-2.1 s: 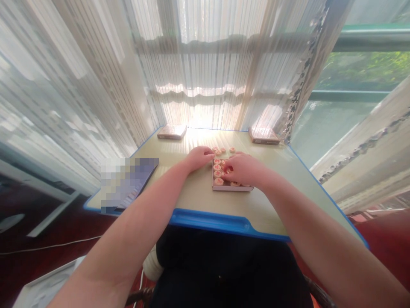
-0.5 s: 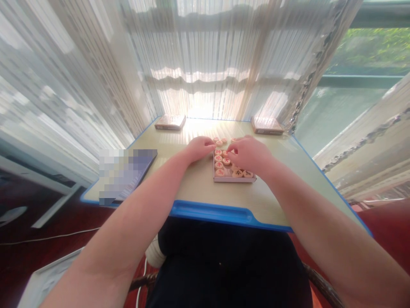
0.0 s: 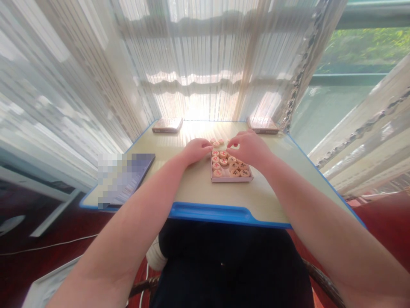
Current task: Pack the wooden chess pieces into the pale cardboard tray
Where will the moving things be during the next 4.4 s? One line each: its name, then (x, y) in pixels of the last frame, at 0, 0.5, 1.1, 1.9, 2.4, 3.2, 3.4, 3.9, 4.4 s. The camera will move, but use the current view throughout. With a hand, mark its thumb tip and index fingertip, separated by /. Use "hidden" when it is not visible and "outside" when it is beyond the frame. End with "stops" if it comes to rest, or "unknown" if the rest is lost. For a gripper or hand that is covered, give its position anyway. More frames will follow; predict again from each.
round wooden chess piece: hidden hidden hidden hidden hidden (207, 146) (208, 145) (208, 141) (218, 145)
left hand: (212, 148)/(211, 151) (212, 148)/(211, 151) (207, 146)/(213, 143) (207, 144)/(212, 144) (207, 145)/(211, 146) (207, 145)/(210, 146) (208, 146)/(210, 147) (209, 143)/(210, 141) (220, 150)/(221, 141)
right hand: (228, 149)/(228, 150) (223, 161)/(226, 164) (245, 142)/(243, 139) (246, 151)/(245, 150) (225, 157)/(222, 154) (223, 161)/(222, 160) (224, 161)/(222, 159) (223, 160)/(223, 159) (224, 150)/(220, 145)

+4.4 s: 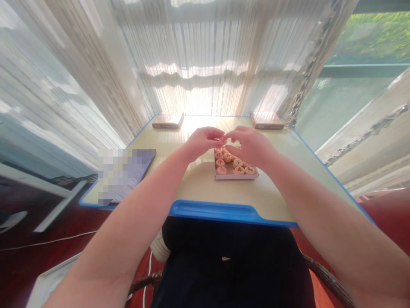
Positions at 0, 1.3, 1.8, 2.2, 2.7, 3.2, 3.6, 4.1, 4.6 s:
round wooden chess piece: (222, 140) (225, 141) (228, 165) (229, 168) (228, 170) stops
round wooden chess piece: (234, 137) (234, 137) (234, 137) (234, 137) (234, 137) (234, 137) (234, 137) (234, 137) (243, 140)
left hand: (225, 145)/(225, 136) (222, 143)/(224, 133) (210, 133)/(211, 127) (211, 131)/(212, 127) (210, 132)/(213, 130) (213, 133)/(214, 132) (210, 135)/(212, 134) (209, 143)/(219, 140) (210, 145)/(213, 146)
right hand: (228, 145)/(224, 141) (228, 145)/(227, 142) (233, 169)/(234, 172) (234, 172)/(241, 174) (231, 172)/(229, 173) (233, 170)/(228, 173) (232, 162)/(226, 163) (239, 133)/(232, 134) (243, 140)/(242, 137)

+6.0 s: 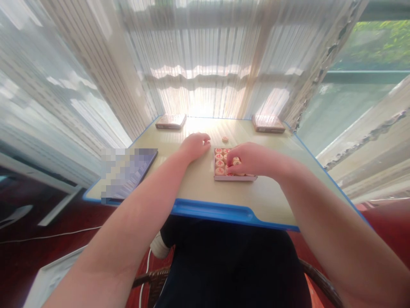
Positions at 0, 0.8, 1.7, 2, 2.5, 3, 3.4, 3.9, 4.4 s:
round wooden chess piece: (208, 142) (207, 143) (208, 143) (208, 143) (214, 140) (225, 140) (225, 140) (224, 147) (227, 155)
left hand: (209, 144)/(210, 141) (208, 145)/(209, 144) (209, 145)/(210, 144) (209, 144)/(210, 144) (215, 141)/(217, 137) (228, 139)/(225, 143) (229, 137)/(227, 147) (225, 147)/(221, 153) (217, 140)/(218, 142)
right hand: (231, 170)/(231, 170) (230, 168)/(230, 168) (232, 167)/(227, 168) (232, 165)/(226, 168) (230, 155)/(225, 156) (227, 142)/(225, 140) (228, 139)/(225, 139) (226, 150)/(222, 147) (227, 156)/(228, 153)

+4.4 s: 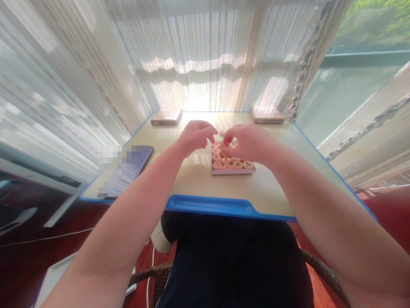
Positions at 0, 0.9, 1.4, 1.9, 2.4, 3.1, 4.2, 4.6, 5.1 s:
round wooden chess piece: (224, 148) (227, 159) (227, 158) hidden hidden hidden hidden hidden hidden
round wooden chess piece: (222, 132) (222, 132) (222, 132) (222, 132) (212, 138) (213, 132) (221, 140) (229, 178) (227, 187)
left hand: (213, 133)/(215, 136) (207, 129)/(212, 132) (204, 131)/(206, 134) (215, 124)/(221, 127) (215, 134)/(214, 136) (215, 136)/(213, 126) (221, 140)/(220, 139) (215, 132)/(214, 132) (217, 133)/(215, 133)
right hand: (225, 149)/(226, 146) (230, 160)/(230, 158) (229, 161)/(229, 157) (231, 134)/(231, 133) (230, 136)/(231, 138) (231, 135)/(229, 134) (224, 141)/(225, 143) (226, 154)/(227, 153) (230, 189)/(234, 189)

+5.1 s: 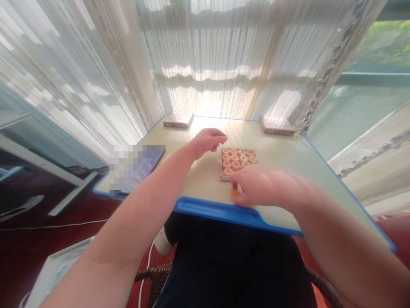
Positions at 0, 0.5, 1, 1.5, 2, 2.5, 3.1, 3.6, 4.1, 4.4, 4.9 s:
round wooden chess piece: (235, 194) (239, 151) (239, 149) (236, 146) (234, 148) (236, 159) (236, 169) stops
left hand: (228, 140)/(226, 140) (235, 149)/(237, 147) (238, 152)/(236, 152) (239, 152)/(235, 155) (237, 152)/(233, 156) (234, 139)/(234, 143) (235, 139)/(233, 144) (235, 141)/(233, 145) (235, 142)/(234, 145) (229, 131)/(227, 133) (231, 147)/(233, 142)
right hand: (238, 197)/(242, 196) (238, 153)/(251, 161) (238, 148)/(241, 158) (237, 146)/(238, 147) (236, 153)/(233, 148) (238, 163)/(237, 157) (240, 176)/(242, 170) (243, 174)/(242, 172) (247, 169)/(241, 167) (248, 152)/(244, 152) (252, 143)/(251, 148)

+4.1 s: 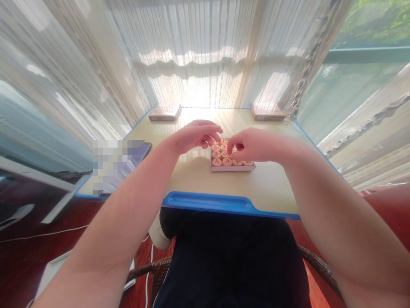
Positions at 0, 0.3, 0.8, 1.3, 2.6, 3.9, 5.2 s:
left hand: (222, 130)/(222, 134) (215, 119)/(215, 122) (219, 136)/(222, 131) (215, 140)/(213, 139) stops
right hand: (236, 157)/(231, 157) (237, 140)/(234, 141) (241, 131)/(240, 136) (246, 147)/(243, 145) (247, 143)/(242, 144) (244, 135)/(242, 135) (242, 139)/(242, 139)

